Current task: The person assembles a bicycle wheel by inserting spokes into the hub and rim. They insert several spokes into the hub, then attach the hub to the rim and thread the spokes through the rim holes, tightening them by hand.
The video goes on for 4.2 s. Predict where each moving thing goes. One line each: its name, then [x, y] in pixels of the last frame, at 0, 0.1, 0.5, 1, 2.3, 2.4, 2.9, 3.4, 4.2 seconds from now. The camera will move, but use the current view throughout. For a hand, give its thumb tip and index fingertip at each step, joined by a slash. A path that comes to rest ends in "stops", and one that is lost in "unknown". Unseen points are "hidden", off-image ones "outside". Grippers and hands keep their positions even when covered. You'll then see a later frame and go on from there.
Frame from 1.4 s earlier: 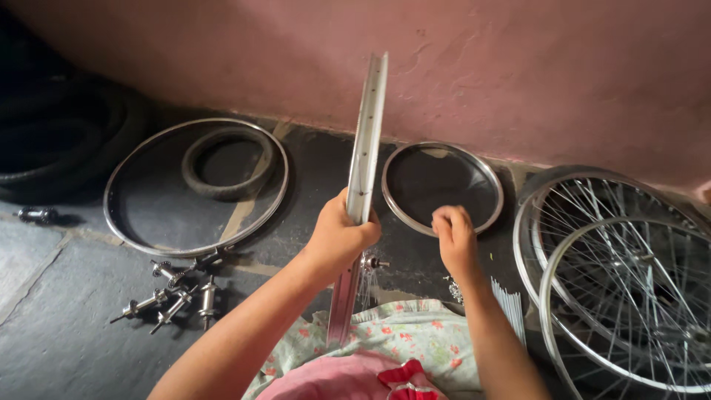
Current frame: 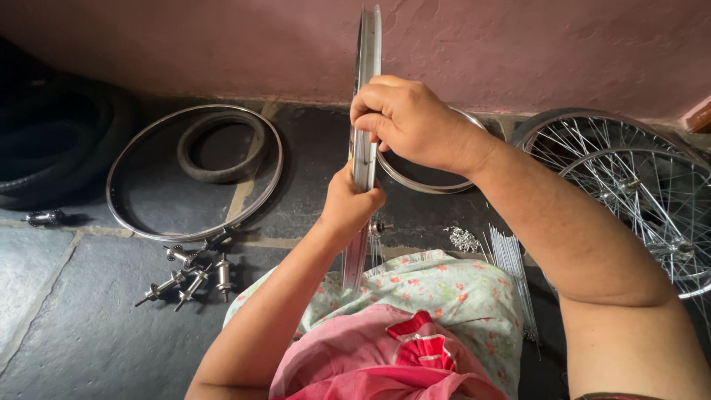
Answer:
silver bicycle rim: [363, 150] [363, 149] [361, 150] [361, 149] [357, 155] [355, 155] [355, 162] [350, 162] [348, 137]
metal hub with spokes: [375, 227] [376, 227] [375, 226] [375, 230] [372, 228] [372, 227] [374, 226] [371, 220] [364, 214]
left hand: [379, 195]/[375, 187] [379, 194]/[375, 186] [378, 193]/[374, 186] [377, 196]/[374, 189] [373, 196]/[371, 188] [373, 196]/[371, 189] [374, 194]/[371, 186] [368, 190]/[374, 179] [367, 150]/[365, 138]
right hand: [358, 120]/[359, 123] [360, 117]/[358, 119] [357, 127]/[360, 125] [353, 140]/[355, 120] [340, 139]/[365, 126] [340, 139]/[363, 128] [337, 139]/[367, 127] [373, 242]/[382, 245] [382, 207]/[384, 203]

